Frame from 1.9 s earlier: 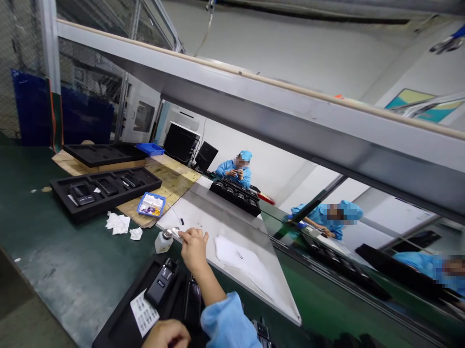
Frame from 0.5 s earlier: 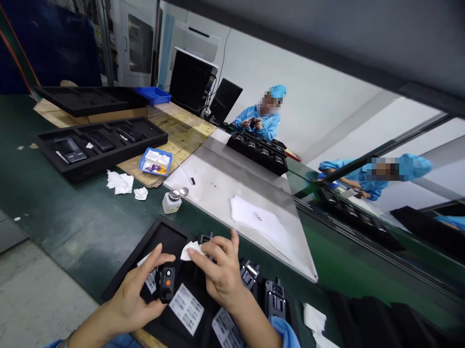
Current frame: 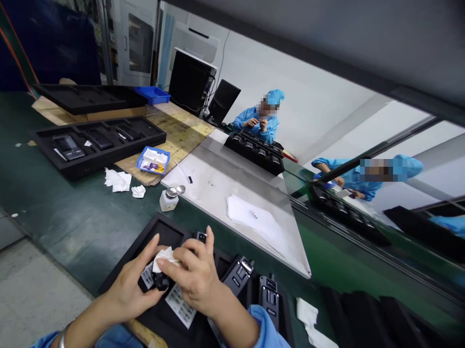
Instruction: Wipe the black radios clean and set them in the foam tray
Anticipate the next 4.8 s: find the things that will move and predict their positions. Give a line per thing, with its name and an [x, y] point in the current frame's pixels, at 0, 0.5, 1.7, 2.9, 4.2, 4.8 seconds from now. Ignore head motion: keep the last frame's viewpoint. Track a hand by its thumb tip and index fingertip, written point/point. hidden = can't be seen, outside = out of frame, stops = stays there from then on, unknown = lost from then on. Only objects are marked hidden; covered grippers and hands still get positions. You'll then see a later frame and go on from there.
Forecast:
black radio: [161, 276] [162, 268] [163, 229] stops
black radio: [200, 239] [200, 239] [206, 279] [216, 246] [208, 252] [208, 252]
black radio: [237, 276] [237, 276] [237, 276] [237, 276] [242, 308] [237, 272]
black radio: [269, 298] [269, 298] [269, 298] [269, 298] [269, 298] [277, 304]
small white wipe: [164, 258] [172, 250] [254, 278] [283, 328] [275, 303] outside
left hand: [157, 281]/[155, 238] [158, 277]/[156, 235] [209, 288]/[212, 245] [223, 250]/[217, 224] [249, 320]/[262, 279] [292, 299]/[284, 260]
right hand: [181, 270]/[163, 261] [177, 271]/[162, 262] [268, 295]/[258, 280] outside/[296, 326] [293, 325]/[274, 310] outside

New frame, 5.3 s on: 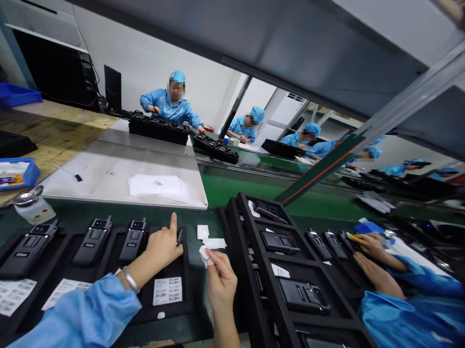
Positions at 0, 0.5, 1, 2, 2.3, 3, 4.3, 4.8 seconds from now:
black radio: [177, 242] [161, 273] [170, 248] [168, 266] [168, 265] [172, 268] stops
small white wipe: [205, 255] [182, 263] [195, 259] [181, 256] [181, 252] [204, 256] [191, 257] [185, 242]
left hand: [178, 246]/[174, 215] [160, 282]/[159, 239] [170, 254]/[164, 218] [164, 274]/[167, 237] [163, 274]/[166, 237] [162, 275]/[169, 241] [163, 277]/[169, 241] [163, 274]/[168, 238]
right hand: [212, 261]/[207, 250] [191, 263]/[173, 261] [204, 268]/[194, 257] [193, 261]/[175, 257] [194, 257]/[178, 248] [211, 264]/[202, 253] [192, 261]/[191, 253] [180, 246]/[180, 247]

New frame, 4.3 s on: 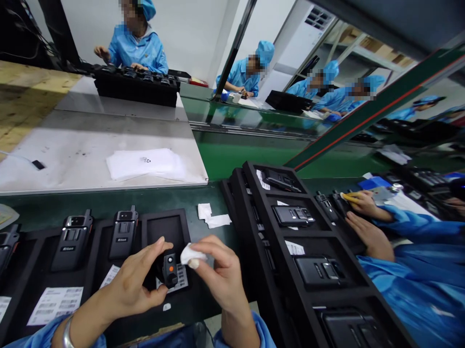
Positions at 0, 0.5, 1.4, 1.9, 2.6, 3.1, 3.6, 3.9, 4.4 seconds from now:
black radio: [168, 269] [168, 270] [165, 264] [164, 269] [168, 271] [166, 271] [172, 226] [173, 222] [169, 230]
small white wipe: [191, 254] [182, 237] [209, 249] [220, 253] stops
white cloth wipe: [204, 211] [204, 211] [201, 213] [168, 253] [185, 233] [193, 242] [205, 242] [216, 247] [156, 279]
left hand: [159, 276]/[160, 240] [159, 274]/[157, 237] [156, 273]/[154, 235] [154, 272]/[154, 238] [156, 278]/[156, 243] [158, 277]/[156, 238] [175, 231]/[163, 199] [177, 224]/[172, 205] [150, 282]/[162, 277]
right hand: [192, 259]/[191, 250] [174, 244]/[175, 246] [201, 213]/[199, 214] [160, 257]/[163, 253] [177, 236]/[183, 234] [188, 240]/[192, 239] [208, 237]/[201, 237] [219, 244]/[215, 242] [156, 300]/[155, 272]

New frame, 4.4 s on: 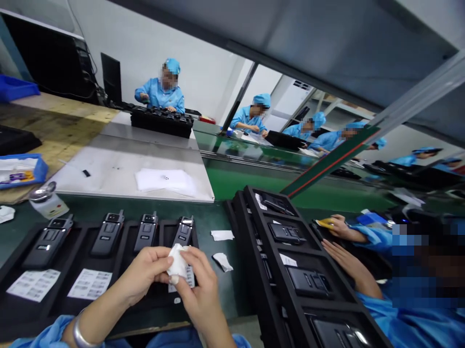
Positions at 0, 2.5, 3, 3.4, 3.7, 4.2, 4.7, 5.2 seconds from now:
white cloth wipe: [178, 263] hidden hidden [72, 308] [69, 318] [78, 305] [86, 301] [78, 304]

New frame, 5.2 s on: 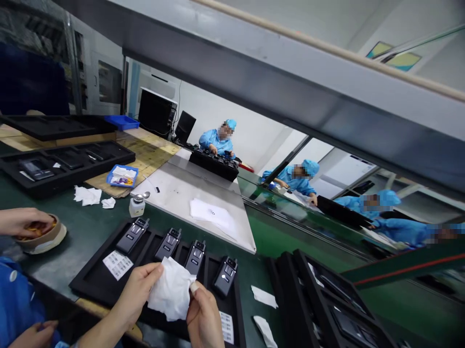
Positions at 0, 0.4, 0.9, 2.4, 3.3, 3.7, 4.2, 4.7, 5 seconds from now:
white cloth wipe: [171, 289] [174, 285] [167, 289] [148, 300] [161, 290] [167, 279] [171, 285] [185, 282] [184, 272]
left hand: [168, 267]/[171, 270] [159, 262]/[159, 263] unknown
right hand: [189, 284]/[184, 286] [204, 278]/[197, 277] [187, 270]/[181, 275] [170, 291]/[163, 271] [182, 281]/[182, 264] [199, 275]/[197, 264] [184, 274]/[182, 265] [192, 277]/[194, 262] [188, 281]/[188, 261]

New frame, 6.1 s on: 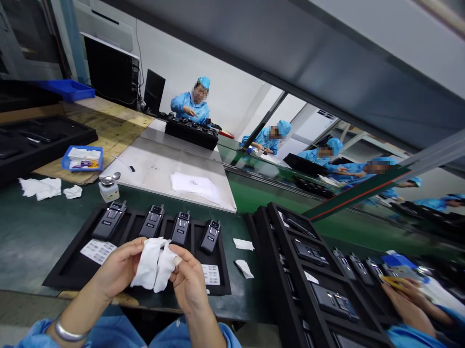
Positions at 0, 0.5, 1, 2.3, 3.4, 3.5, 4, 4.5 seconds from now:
white cloth wipe: [155, 265] [157, 263] [157, 270] [156, 267] [191, 216] [189, 215] [179, 213] [190, 220]
left hand: [147, 246]/[150, 243] [146, 246]/[146, 243] [145, 246]/[153, 245] [156, 265]/[162, 256] [173, 268]/[188, 252] [173, 265]/[188, 252] [170, 262]/[187, 250] [172, 262]/[187, 251]
right hand: [175, 256]/[172, 249] [179, 248]/[167, 246] [165, 260]/[167, 247] [157, 264]/[153, 260] [190, 216]/[185, 213] stops

